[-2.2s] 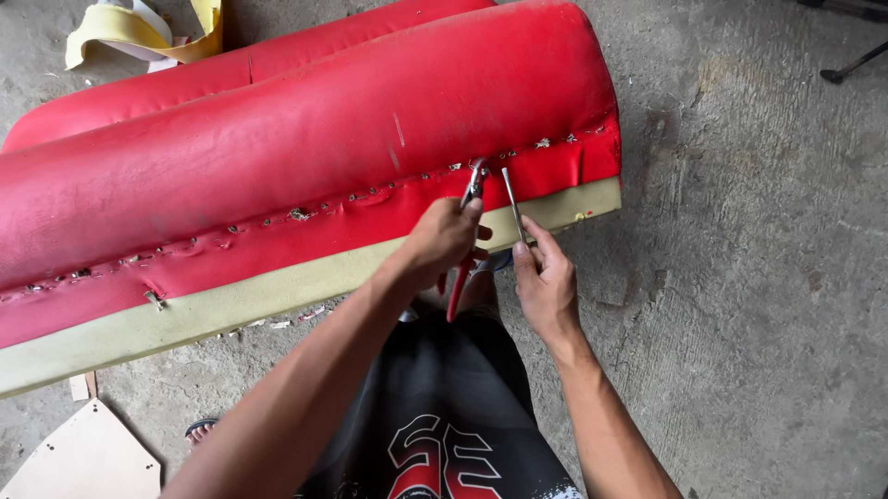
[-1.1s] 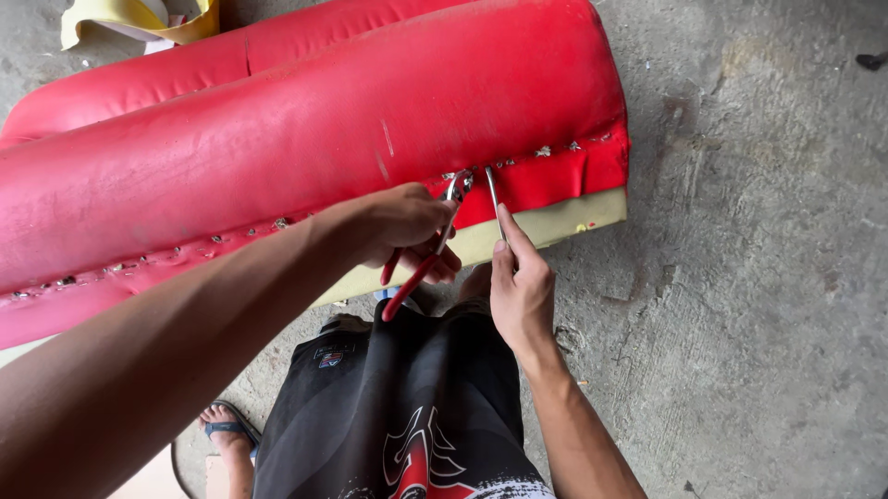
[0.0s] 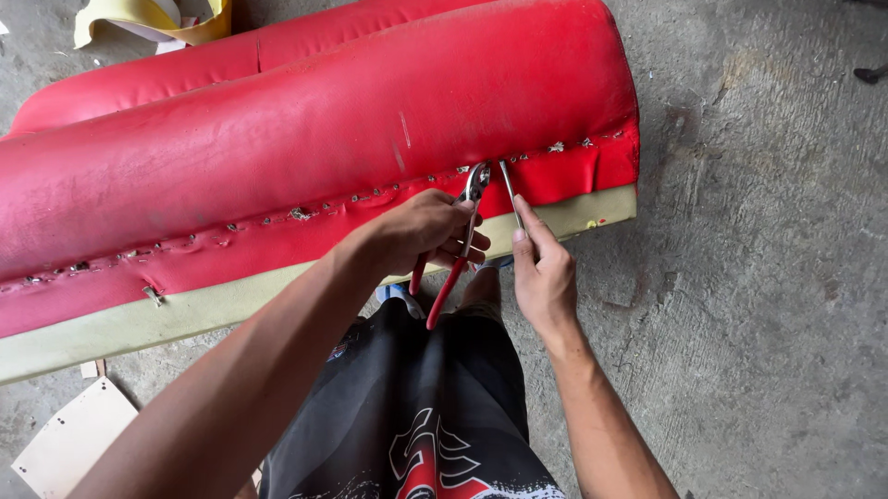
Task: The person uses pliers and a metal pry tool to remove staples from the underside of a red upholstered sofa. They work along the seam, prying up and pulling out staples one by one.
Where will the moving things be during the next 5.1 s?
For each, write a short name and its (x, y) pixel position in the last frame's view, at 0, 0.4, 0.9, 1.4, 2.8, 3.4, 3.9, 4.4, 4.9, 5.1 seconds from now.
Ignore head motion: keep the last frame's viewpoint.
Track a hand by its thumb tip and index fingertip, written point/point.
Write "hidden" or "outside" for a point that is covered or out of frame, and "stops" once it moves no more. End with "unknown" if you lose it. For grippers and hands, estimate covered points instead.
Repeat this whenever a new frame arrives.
red-handled pliers: (461, 233) (455, 227) (470, 216) (446, 211) (485, 211) (355, 242) (344, 312) (516, 246) (529, 212) (527, 211)
metal pry tool (flat screwdriver): (516, 211) (526, 204) (511, 211) (506, 209) (547, 238) (579, 203) (530, 211) (583, 201) (622, 186) (612, 180)
left hand: (470, 197)/(478, 224) (463, 189)/(470, 227) (480, 211)/(475, 235) (457, 211)/(463, 233) (494, 206)/(486, 232) (319, 229)/(355, 215) (345, 297)/(358, 269) (523, 235)/(534, 241) (540, 198)/(537, 209) (535, 193)/(533, 208)
right hand: (518, 231)/(522, 200) (533, 227)/(532, 198) (521, 236)/(513, 205) (508, 236)/(514, 204) (543, 269)/(551, 233) (565, 232)/(578, 203) (540, 241)/(539, 216) (586, 231)/(583, 206) (639, 217)/(626, 190) (630, 208)/(615, 183)

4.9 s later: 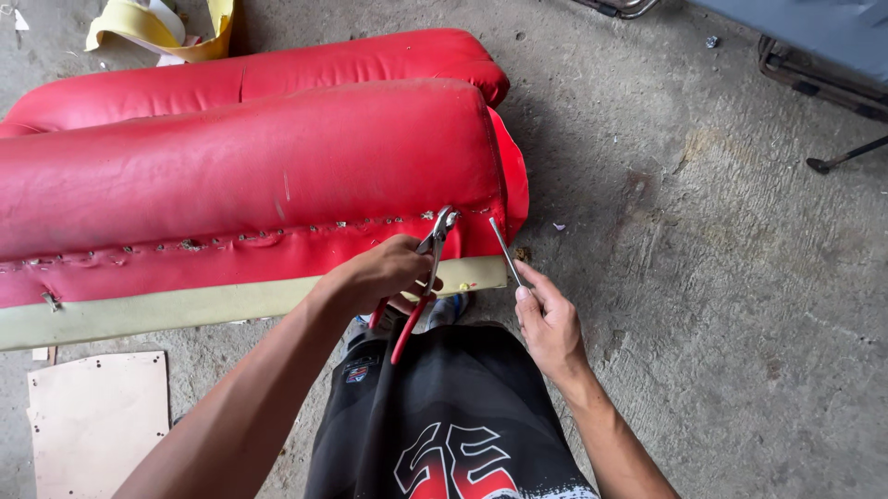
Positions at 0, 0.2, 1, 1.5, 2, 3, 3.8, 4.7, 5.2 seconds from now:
red-handled pliers: (423, 272) (418, 271) (430, 256) (436, 270) (441, 248) (439, 264) (456, 245) (327, 328) (395, 281)
metal pry tool (flat screwdriver): (509, 261) (499, 253) (506, 251) (503, 249) (513, 254) (516, 247) (505, 246) (478, 265) (491, 256)
left hand: (432, 261)/(435, 270) (425, 256)/(428, 269) (442, 260)/(440, 274) (449, 240)/(449, 261) (448, 244)/(444, 267) (458, 233)/(447, 260) (463, 241)/(461, 260) (328, 308)/(341, 306) (409, 259)/(412, 264)
right hand: (518, 292)/(516, 264) (509, 282)/(504, 256) (514, 276)/(512, 251) (513, 278)/(509, 253) (522, 283)/(519, 256) (523, 276)/(520, 250) (513, 276)/(513, 249) (487, 293)/(487, 278) (486, 258)/(489, 247)

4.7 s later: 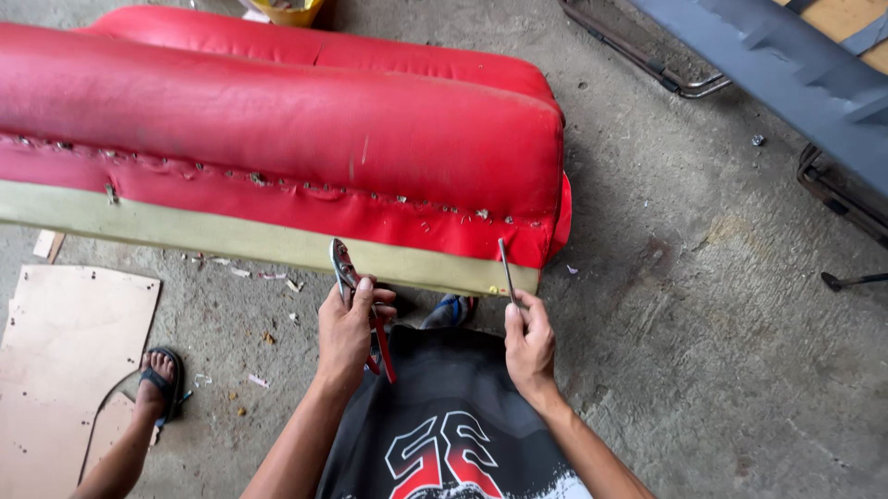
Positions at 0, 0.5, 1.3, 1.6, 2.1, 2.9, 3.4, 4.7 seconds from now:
red-handled pliers: (357, 298) (431, 273) (441, 252) (439, 258) (448, 268) (413, 276) (402, 295) (313, 286)
metal pry tool (flat screwdriver): (509, 281) (526, 276) (522, 286) (511, 293) (505, 284) (493, 262) (477, 270) (411, 248)
left hand: (364, 280)/(373, 282) (450, 257)/(450, 262) (469, 233)/(456, 239) (468, 247)/(451, 251) (464, 246)/(447, 247) (420, 262)/(432, 269) (414, 272)/(424, 293) (324, 266)/(339, 285)
right hand: (511, 309)/(514, 296) (522, 276)/(525, 267) (518, 300)/(513, 291) (514, 311)/(511, 300) (509, 271)/(494, 272) (504, 295)/(496, 285) (490, 300)/(482, 291) (407, 262)/(418, 258)

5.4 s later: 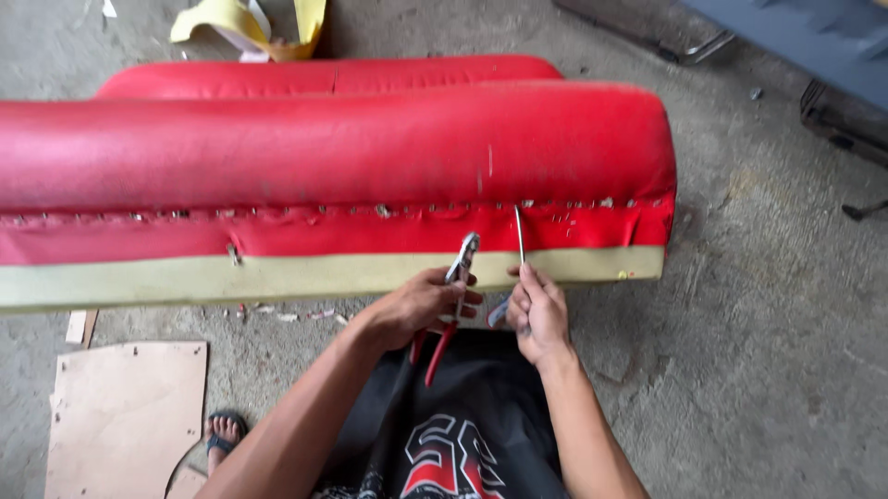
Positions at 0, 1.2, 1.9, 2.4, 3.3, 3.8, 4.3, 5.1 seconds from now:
red-handled pliers: (452, 294) (491, 254) (436, 282) (401, 300) (392, 286) (423, 306) (426, 309) (420, 313)
metal pry tool (flat screwdriver): (522, 252) (588, 278) (519, 259) (518, 254) (523, 259) (508, 263) (509, 255) (502, 258)
left hand: (464, 282)/(475, 283) (508, 245)/(493, 268) (446, 269)/(457, 276) (408, 283)/(422, 299) (400, 272)/(415, 289) (439, 310)/(436, 285) (434, 315)/(441, 293) (426, 317)/(437, 299)
right hand: (515, 266)/(506, 268) (592, 298)/(595, 296) (528, 284)/(525, 256) (527, 278)/(522, 255) (530, 282)/(525, 260) (517, 288)/(509, 263) (515, 274)/(517, 246) (509, 273)/(490, 272)

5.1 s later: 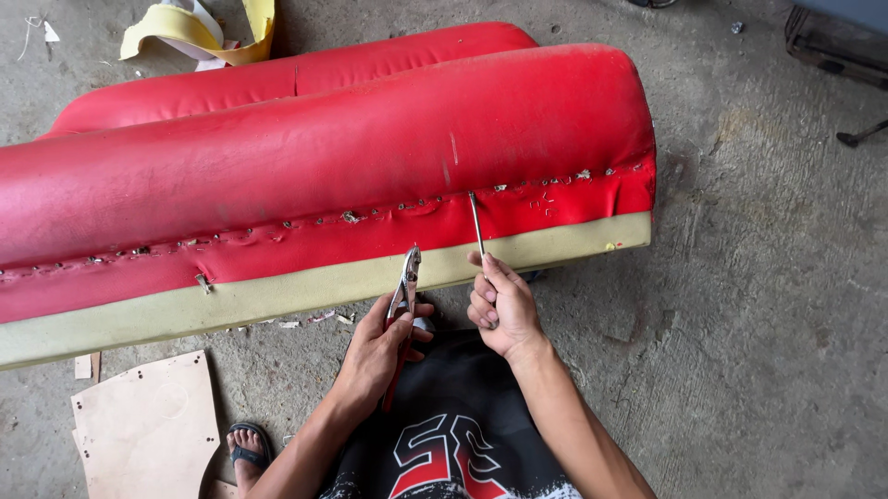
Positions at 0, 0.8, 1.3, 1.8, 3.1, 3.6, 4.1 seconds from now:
red-handled pliers: (402, 310) (441, 255) (434, 240) (463, 249) (388, 248) (398, 246) (424, 286)
metal pry tool (flat screwdriver): (480, 243) (504, 256) (530, 271) (549, 270) (479, 241) (471, 257) (487, 281)
left hand: (409, 315)/(418, 294) (446, 248)/(454, 242) (452, 212)/(453, 229) (472, 246)/(470, 263) (360, 229)/(392, 253) (390, 227)/(407, 253) (416, 279)/(411, 309)
right hand: (489, 257)/(471, 258) (508, 273)/(513, 261) (531, 293)/(536, 282) (547, 295)/(550, 286) (476, 294)/(466, 294) (471, 311)/(474, 298) (486, 313)/(481, 341)

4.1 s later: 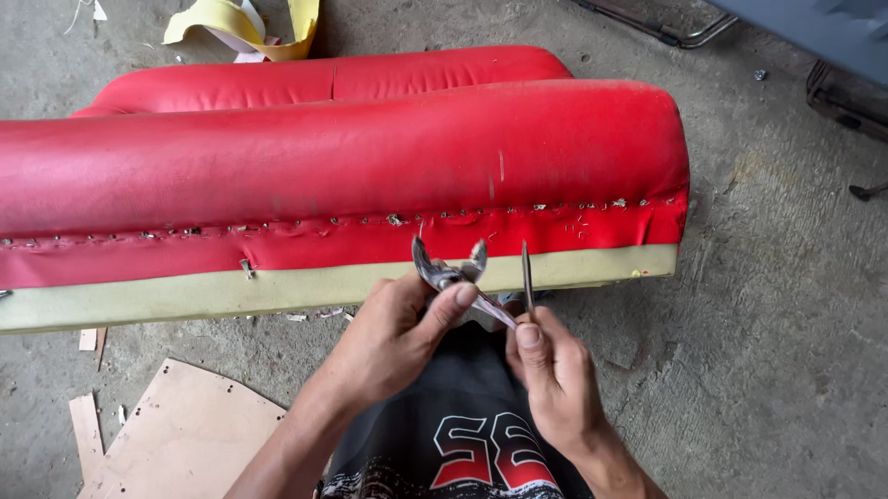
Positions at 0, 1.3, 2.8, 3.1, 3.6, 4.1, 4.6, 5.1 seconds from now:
red-handled pliers: (469, 294) (507, 314) (436, 295) (438, 298) (463, 267) (471, 260) (455, 261) (427, 281)
metal pry tool (flat screwdriver): (529, 295) (526, 281) (506, 261) (500, 264) (501, 260) (500, 262) (496, 257) (506, 245)
left hand: (466, 287)/(454, 314) (522, 300)/(519, 307) (444, 279)/(458, 289) (452, 282)/(460, 296) (490, 259)/(488, 269) (496, 249)/(494, 265) (482, 246)/(478, 264) (449, 267)/(447, 288)
right hand: (527, 326)/(516, 352) (566, 299)/(555, 379) (511, 278)/(508, 248) (511, 280)/(498, 258) (512, 280)/(503, 254) (512, 284)/(501, 260) (503, 280)/(495, 253) (519, 264)/(516, 235)

